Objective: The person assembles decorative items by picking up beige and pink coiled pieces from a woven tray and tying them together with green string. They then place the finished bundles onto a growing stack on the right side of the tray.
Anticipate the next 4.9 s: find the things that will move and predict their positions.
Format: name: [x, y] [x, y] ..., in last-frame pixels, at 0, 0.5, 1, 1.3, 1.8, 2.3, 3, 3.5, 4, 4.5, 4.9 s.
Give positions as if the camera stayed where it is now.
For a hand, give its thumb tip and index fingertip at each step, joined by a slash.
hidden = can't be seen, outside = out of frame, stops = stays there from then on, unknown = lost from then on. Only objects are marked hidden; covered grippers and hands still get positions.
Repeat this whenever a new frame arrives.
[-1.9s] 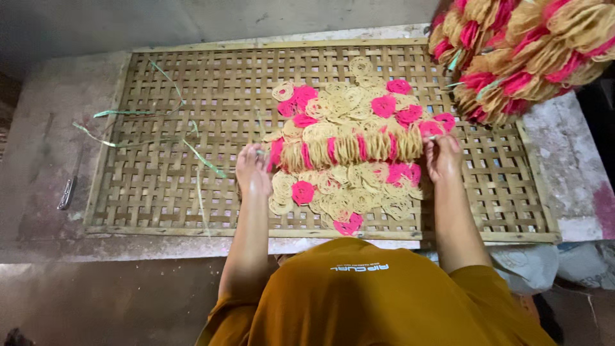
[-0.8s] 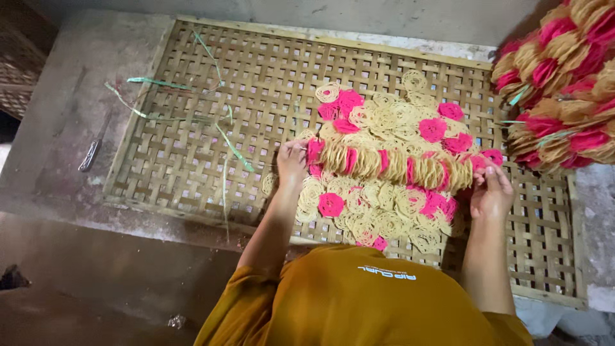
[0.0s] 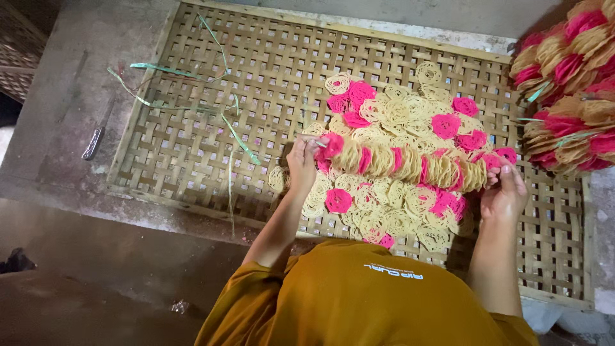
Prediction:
string of beige and pink coiled pieces: [406, 163] [409, 168] [408, 167] [398, 162] [425, 172] [416, 171] [397, 168] [399, 167] [397, 161] [426, 172] [423, 168]
left hand: [311, 138]/[320, 135] [326, 141]/[334, 144] [319, 130]/[326, 131] [299, 131]/[303, 128] [414, 148]/[420, 148] [411, 143]/[417, 148] [313, 129]/[319, 129] [307, 130]/[311, 129] [297, 125]/[301, 117] [418, 147]/[425, 149] [411, 147]/[420, 147]
right hand: [509, 160]/[504, 154] [508, 163]/[504, 157] [521, 165]/[514, 159] [511, 163]/[504, 158] [425, 136]/[425, 136] [429, 132]/[428, 134] [476, 180]/[477, 170] [483, 165]/[481, 165] [501, 159]/[503, 160] [436, 144]/[435, 139] [432, 133]/[428, 131]

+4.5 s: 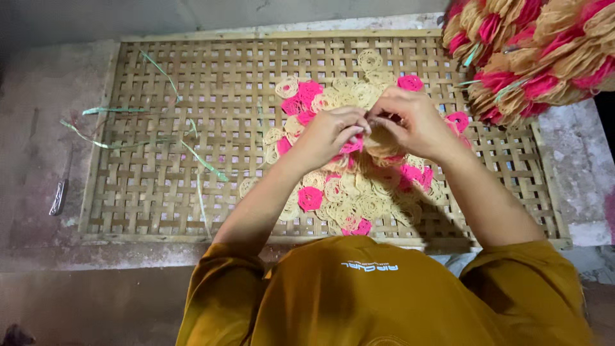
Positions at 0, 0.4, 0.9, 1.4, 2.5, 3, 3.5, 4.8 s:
string of beige and pink coiled pieces: [375, 151] [374, 148] [368, 147] [346, 160] [332, 153] [345, 153] [362, 157] [375, 167]
left hand: [362, 129]/[369, 129] [360, 131]/[368, 129] [360, 131]/[364, 123] [352, 134]/[351, 137] [340, 120]/[351, 118] [330, 139]/[325, 125] [344, 128]/[348, 123] [346, 162]/[351, 151]
right hand: [377, 122]/[375, 118] [372, 113]/[369, 112] [370, 122]/[375, 122] [356, 149]/[355, 124] [354, 141]/[356, 138] [376, 167]/[376, 163] [389, 151]/[387, 151] [403, 160]/[401, 162]

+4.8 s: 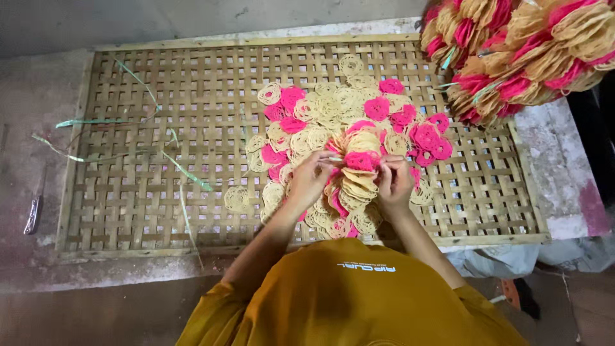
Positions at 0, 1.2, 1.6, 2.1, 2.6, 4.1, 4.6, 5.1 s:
string of beige and pink coiled pieces: [358, 170] [330, 167] [338, 159] [335, 159] [341, 160] [336, 171] stops
left hand: [330, 166]/[334, 156] [307, 148]/[314, 141] [315, 152]/[319, 139] [313, 137]/[321, 135] [324, 144]/[332, 144] [331, 140]/[341, 136] [334, 147]/[334, 153] [333, 151]/[338, 149]
right hand: [385, 163]/[383, 165] [358, 159]/[358, 162] [364, 156]/[366, 147] [366, 143]/[364, 138] [370, 146]/[366, 145] [336, 144]/[339, 135] [342, 142]/[340, 133] [341, 142]/[343, 132]

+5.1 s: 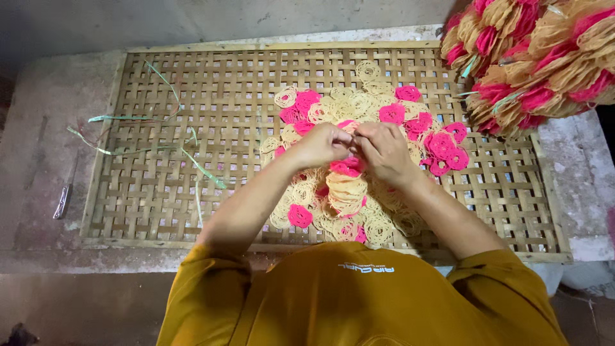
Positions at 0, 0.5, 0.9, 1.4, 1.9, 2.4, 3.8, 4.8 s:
string of beige and pink coiled pieces: [346, 177] [347, 175] [346, 179] [345, 179] [334, 185] [329, 182] [328, 186] [318, 180]
left hand: [348, 157]/[353, 155] [350, 154]/[354, 150] [343, 162]/[353, 160] [344, 161]/[346, 155] [332, 162]/[322, 159] [325, 163]/[310, 163] [323, 161]/[316, 155] [311, 163]/[307, 161]
right hand: [357, 148]/[359, 138] [360, 147]/[363, 148] [355, 152]/[355, 149] [352, 158]/[351, 154] [336, 174]/[344, 166] [334, 169]/[337, 162] [336, 172]/[339, 165] [325, 171]/[327, 164]

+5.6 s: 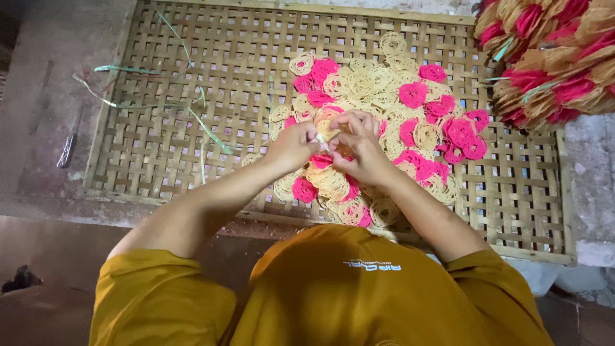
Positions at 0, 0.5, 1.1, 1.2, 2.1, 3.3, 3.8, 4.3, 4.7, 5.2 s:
string of beige and pink coiled pieces: [325, 165] [331, 168] [337, 170] [338, 168] [335, 166] [346, 171] [343, 171] [344, 169] [348, 168] [356, 156]
left hand: [320, 146]/[311, 145] [328, 149]/[324, 144] [335, 147]/[331, 146] [336, 147]/[331, 145] [330, 149]/[317, 142] [345, 158]/[345, 153] [344, 154]/[344, 143] [349, 149]/[350, 148] [345, 141]/[351, 140] [328, 143]/[329, 142]
right hand: [335, 157]/[336, 150] [339, 157]/[339, 151] [340, 158]/[342, 148] [341, 158]/[342, 148] [344, 157]/[347, 145] [355, 150]/[354, 145] [350, 158]/[353, 147] [349, 151]/[355, 145] [359, 153]/[360, 149] [391, 153]/[390, 154]

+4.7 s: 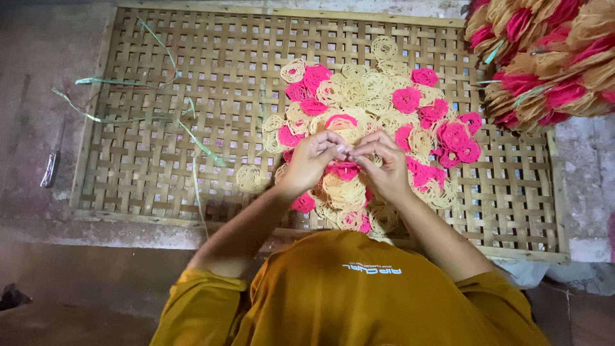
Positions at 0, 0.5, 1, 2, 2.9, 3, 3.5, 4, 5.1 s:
string of beige and pink coiled pieces: [343, 174] [349, 161] [358, 171] [351, 169] [353, 174] [353, 175] [352, 171] [350, 169] [355, 167]
left hand: [339, 146]/[345, 145] [321, 148]/[322, 148] [358, 150]/[364, 149] [346, 141]/[351, 143] [356, 155]/[361, 144] [357, 154]/[363, 144] [359, 153]/[363, 147] [350, 156]/[353, 152] [334, 148]/[322, 149]
right hand: [354, 158]/[354, 154] [384, 156]/[383, 157] [379, 150]/[375, 151] [369, 159]/[354, 150] [357, 156]/[366, 150] [359, 156]/[365, 151] [370, 153]/[369, 149] [358, 161]/[362, 155] [371, 170]/[373, 170]

